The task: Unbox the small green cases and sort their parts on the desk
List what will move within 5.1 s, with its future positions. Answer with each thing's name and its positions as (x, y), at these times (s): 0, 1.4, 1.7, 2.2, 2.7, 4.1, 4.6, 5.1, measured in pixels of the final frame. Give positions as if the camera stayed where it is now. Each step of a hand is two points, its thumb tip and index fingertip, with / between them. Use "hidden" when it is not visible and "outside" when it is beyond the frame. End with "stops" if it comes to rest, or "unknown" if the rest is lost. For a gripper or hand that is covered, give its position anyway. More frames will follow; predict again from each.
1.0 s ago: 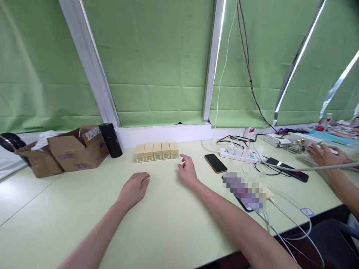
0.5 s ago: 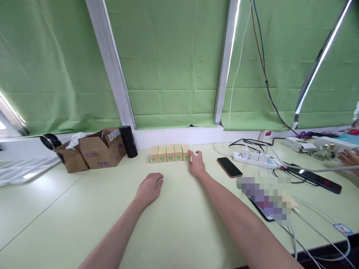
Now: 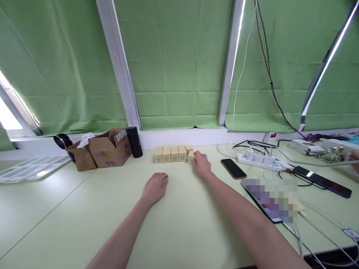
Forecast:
small tan carton with green label: (191, 158) (184, 177) (183, 176) (182, 175) (181, 175) (184, 176) stops
left hand: (166, 180)/(168, 178) (170, 182)/(175, 177) (170, 182)/(175, 175) (180, 185)/(173, 170) (181, 182)/(176, 174) (178, 180)/(181, 177) (178, 186)/(181, 182) (177, 188)/(181, 179)
right hand: (196, 160)/(194, 155) (193, 176)/(191, 171) (197, 175)/(193, 167) (194, 182)/(190, 166) (195, 178)/(194, 166) (188, 182)/(187, 171) (188, 187)/(182, 172) (189, 183)/(184, 173)

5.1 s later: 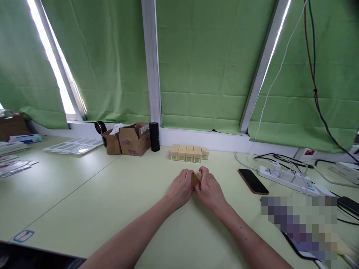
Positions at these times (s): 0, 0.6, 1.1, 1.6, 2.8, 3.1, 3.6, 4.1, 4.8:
small tan carton with green label: (196, 178) (197, 178) (198, 177) (197, 172) (196, 179) (197, 180) (198, 178) (198, 173) (188, 164)
small green case sleeve: hidden hidden hidden hidden (199, 177) (200, 179) (202, 176) (213, 173) (208, 177)
clear plastic case cover: hidden hidden hidden hidden hidden hidden hidden (208, 175) (207, 183)
left hand: (189, 186)/(195, 178) (194, 185)/(193, 178) (193, 185)/(195, 176) (193, 182)/(198, 168) (195, 187)/(199, 169) (197, 187)/(201, 170) (195, 185)/(200, 168) (191, 180)/(195, 163) (187, 167)/(181, 160)
right hand: (202, 183)/(198, 172) (207, 178)/(203, 168) (217, 174)/(210, 166) (197, 184)/(186, 179) (203, 178)/(201, 179) (204, 178)/(202, 180) (208, 174)/(206, 175) (217, 167)/(216, 171) (212, 173)/(210, 175)

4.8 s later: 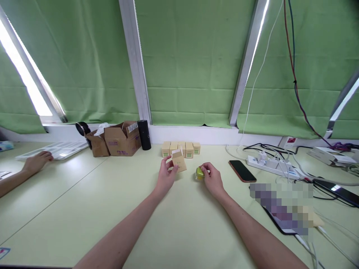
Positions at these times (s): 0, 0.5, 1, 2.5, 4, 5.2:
small tan carton with green label: (179, 161) (177, 160) (174, 160) (194, 165) (192, 166) (195, 166)
left hand: (178, 164)/(172, 157) (172, 161)/(176, 161) (170, 164)/(176, 159) (191, 177)/(189, 162) (191, 179)/(188, 163) (188, 174)/(191, 166)
right hand: (203, 167)/(201, 170) (205, 167)/(202, 167) (209, 165)/(207, 165) (199, 168)/(195, 165) (197, 169)/(195, 165) (202, 164)/(198, 169)

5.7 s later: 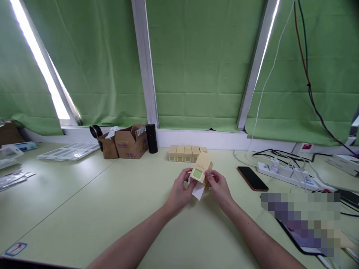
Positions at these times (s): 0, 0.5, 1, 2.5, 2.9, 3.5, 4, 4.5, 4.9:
small tan carton with green label: (201, 170) (203, 173) (204, 177) (199, 175) (189, 164) (155, 166) stops
left hand: (197, 180)/(196, 172) (196, 179)/(198, 170) (197, 183)/(199, 173) (188, 182)/(188, 183) (181, 172)/(180, 173) (151, 165)/(148, 167) (149, 167)/(145, 168) (148, 167)/(144, 169) (145, 163)/(138, 164)
right hand: (206, 171)/(203, 175) (208, 169)/(204, 178) (206, 170)/(204, 171) (205, 180)/(204, 174) (208, 175)/(207, 176) (211, 172)/(210, 173) (208, 176)/(211, 171) (208, 189)/(207, 177) (208, 189)/(207, 179)

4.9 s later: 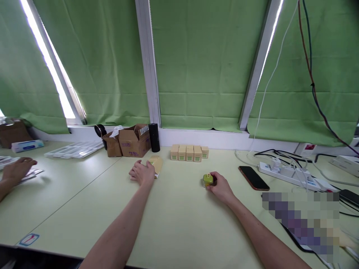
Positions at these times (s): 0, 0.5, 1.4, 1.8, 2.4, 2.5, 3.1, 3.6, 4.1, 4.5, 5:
small green case sleeve: (208, 179) (204, 173) (199, 177) (198, 178) (188, 168) (185, 167) (182, 169) stops
clear plastic case cover: (206, 184) (203, 179) (201, 181) (201, 182) (201, 177) (202, 177) (209, 171) (213, 168) (221, 169) (220, 172) (220, 172)
left hand: (147, 162)/(141, 162) (191, 170)/(193, 167) (195, 175)/(197, 174) (193, 175)/(193, 178) (184, 165)/(183, 167) (182, 163)/(180, 166) (180, 164)/(178, 168) (180, 164)/(178, 168) (180, 164)/(178, 168) (182, 165)/(180, 170) (183, 167)/(181, 171)
right hand: (209, 187)/(208, 177) (203, 180)/(204, 170) (198, 185)/(201, 173) (197, 185)/(198, 175) (203, 184)/(203, 172) (204, 184)/(203, 172) (215, 171)/(210, 168) (218, 169)/(216, 165) (221, 171)/(223, 165) (223, 175)/(222, 167) (225, 173)/(224, 162)

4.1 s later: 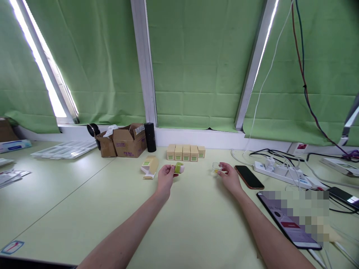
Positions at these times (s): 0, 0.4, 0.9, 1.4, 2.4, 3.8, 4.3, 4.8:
small green case sleeve: (177, 169) (179, 169) (180, 170) (187, 177) (197, 175) (190, 177) stops
small pale pink insert: (182, 169) (183, 169) (184, 170) (191, 177) (202, 175) (195, 179) (194, 178) (197, 178)
left hand: (176, 164)/(174, 169) (178, 165)/(176, 170) (179, 167)/(177, 172) (187, 176)/(184, 178) (186, 171)/(187, 172) (192, 179)/(196, 177) (190, 177)/(195, 179) (194, 182)/(195, 174)
right hand: (218, 171)/(219, 164) (219, 175)/(218, 167) (221, 172)/(220, 162) (197, 183)/(190, 174) (200, 175)/(198, 173) (197, 181)/(192, 174) (196, 180)/(191, 175) (198, 180)/(195, 175)

